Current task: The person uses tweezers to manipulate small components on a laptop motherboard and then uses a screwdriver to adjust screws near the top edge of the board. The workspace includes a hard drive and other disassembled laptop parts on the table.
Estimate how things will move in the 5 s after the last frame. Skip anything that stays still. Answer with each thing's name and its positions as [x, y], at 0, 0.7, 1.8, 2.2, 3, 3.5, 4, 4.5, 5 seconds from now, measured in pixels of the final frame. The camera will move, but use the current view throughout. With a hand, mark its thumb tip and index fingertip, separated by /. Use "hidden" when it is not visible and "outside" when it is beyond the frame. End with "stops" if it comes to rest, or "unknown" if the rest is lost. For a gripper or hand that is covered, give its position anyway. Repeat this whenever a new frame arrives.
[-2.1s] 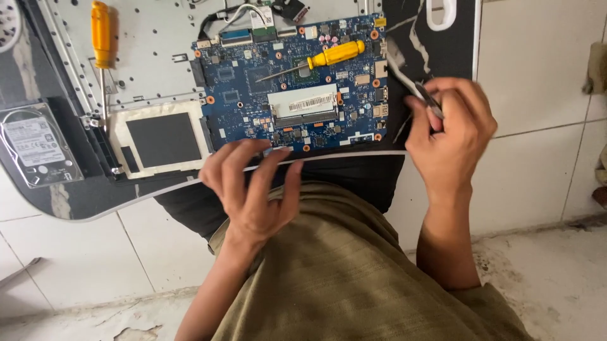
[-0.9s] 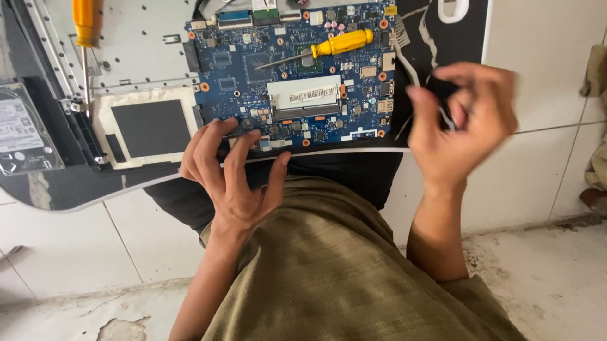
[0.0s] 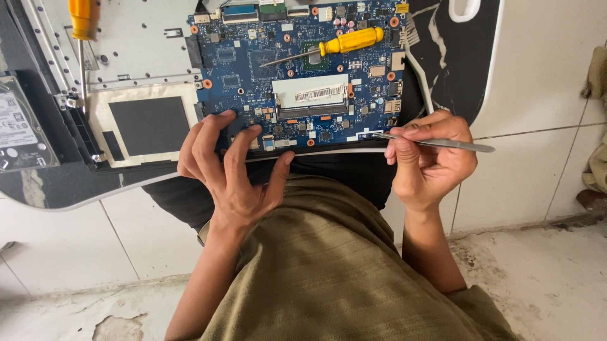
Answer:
metal tweezers: [436, 142] [437, 142] [440, 142] [469, 144] [412, 153] [375, 169] [369, 164] [373, 162] [374, 161]
left hand: [289, 151]/[256, 129] [288, 150]/[257, 129] [291, 152]/[259, 130] [279, 171]/[261, 146] [269, 160]/[215, 135] [261, 165]/[221, 127] [261, 160]/[222, 125] stops
right hand: [399, 133]/[412, 135] [401, 132]/[412, 134] [405, 133]/[414, 135] [449, 137]/[452, 139] [373, 136]/[388, 136] [336, 151]/[363, 162] [334, 147]/[358, 156] [337, 141]/[361, 151] [338, 140]/[361, 149]

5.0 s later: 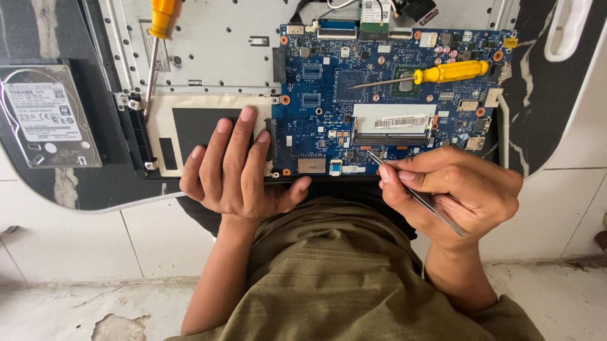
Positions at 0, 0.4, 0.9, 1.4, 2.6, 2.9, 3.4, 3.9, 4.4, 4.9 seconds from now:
metal tweezers: [417, 194] [420, 193] [451, 182] [473, 183] [428, 122] [401, 128] [409, 124] [410, 129] [509, 127] [443, 126]
small yellow screwdriver: [432, 75] [432, 75] [432, 75] [432, 75] [432, 75] [432, 75] [432, 75] [432, 75] [432, 75] [406, 84]
left hand: [304, 182]/[265, 139] [306, 179]/[266, 140] [304, 180]/[266, 136] [303, 176]/[264, 132] [307, 177]/[271, 135] [323, 176]/[274, 122] [348, 181]/[281, 68] [348, 179]/[283, 69] [351, 177]/[284, 68] [352, 184]/[282, 72]
right hand: [380, 167]/[404, 180] [382, 167]/[404, 179] [411, 154]/[425, 157] [431, 158]/[446, 158] [376, 120]/[390, 118] [359, 129]/[372, 136] [364, 125]/[381, 126] [369, 112]/[398, 126] [465, 101]/[490, 113] [391, 100]/[416, 111]

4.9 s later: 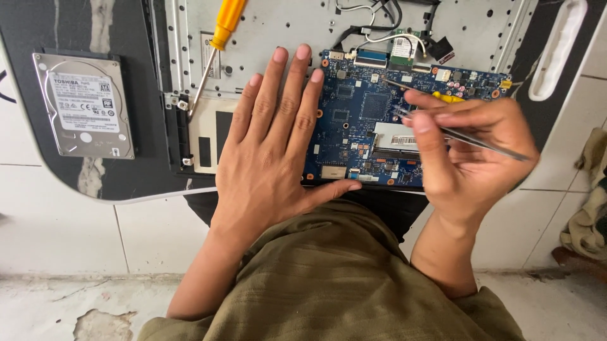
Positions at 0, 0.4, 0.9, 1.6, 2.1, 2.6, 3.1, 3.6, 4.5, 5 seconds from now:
metal tweezers: [465, 137] [539, 158] [504, 167] [497, 166] [498, 162] [498, 160] [509, 162] [503, 156] [441, 127] [443, 128]
small yellow screwdriver: [438, 96] [443, 84] stops
left hand: [370, 186]/[319, 72] [373, 183]/[369, 95] [379, 193]/[370, 102] [347, 177]/[331, 115] [342, 172]/[287, 97] [348, 175]/[291, 94] [347, 169]/[292, 93] [345, 169]/[291, 91] [351, 158]/[294, 79] [354, 156]/[298, 80]
right hand: [418, 109]/[440, 121] [514, 128]/[533, 141] [483, 138]/[497, 152] [469, 137]/[487, 149] [471, 134]/[487, 148] [468, 132]/[484, 146] [483, 134]/[498, 147] [473, 128]/[490, 143] [403, 96]/[422, 117] [403, 95]/[427, 112]

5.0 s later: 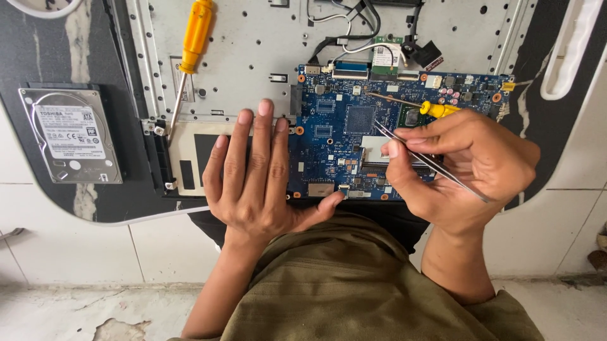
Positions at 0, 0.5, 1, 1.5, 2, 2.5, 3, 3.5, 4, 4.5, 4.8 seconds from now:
right hand: [390, 130]/[415, 146] [393, 127]/[416, 152] [393, 128]/[418, 152] [393, 128]/[416, 151] [393, 128]/[417, 152] [392, 127]/[415, 151] [400, 124]/[424, 150] stops

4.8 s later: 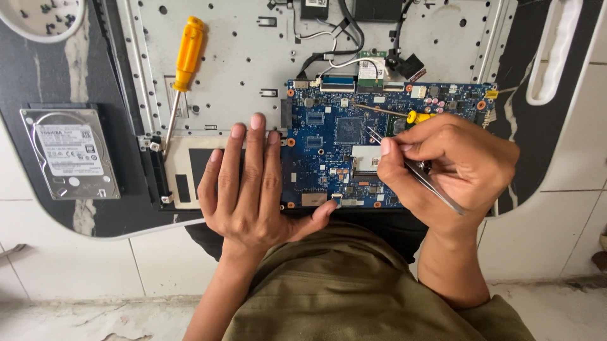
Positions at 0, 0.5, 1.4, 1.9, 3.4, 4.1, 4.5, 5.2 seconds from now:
right hand: [383, 134]/[404, 161] [383, 134]/[401, 156] [384, 140]/[402, 163] [392, 138]/[412, 163] [389, 143]/[412, 166] [390, 137]/[414, 164] [391, 136]/[413, 164] [393, 137]/[418, 166]

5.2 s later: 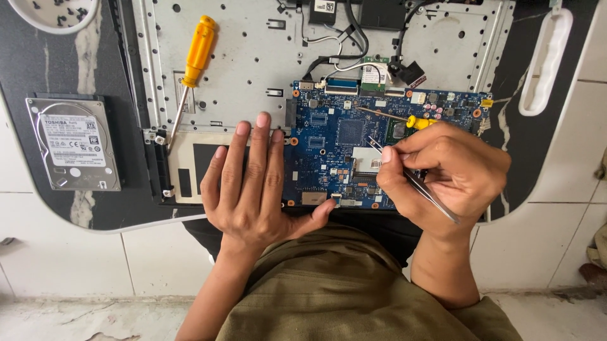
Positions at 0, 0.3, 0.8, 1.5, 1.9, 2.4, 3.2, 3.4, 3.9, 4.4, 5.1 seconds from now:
metal tweezers: [413, 179] [412, 177] [412, 177] [411, 174] [411, 176] [449, 173] [452, 168] [462, 165] [445, 165] [431, 148] [408, 151]
left hand: [333, 202]/[279, 133] [332, 202]/[279, 134] [333, 202]/[280, 133] [334, 200]/[280, 130] [333, 200]/[279, 131] [339, 198]/[288, 131] [351, 216]/[321, 88] [356, 213]/[316, 82] [353, 202]/[308, 84] [345, 196]/[305, 87] [345, 197]/[300, 87]
right hand: [384, 143]/[407, 172] [383, 141]/[405, 167] [383, 142]/[405, 171] [383, 139]/[404, 167] [383, 139]/[405, 167] [426, 140]/[447, 155] [421, 154]/[431, 153] [433, 152]/[446, 152] [409, 154]/[419, 151] [392, 134]/[410, 138] [370, 136]/[380, 135]

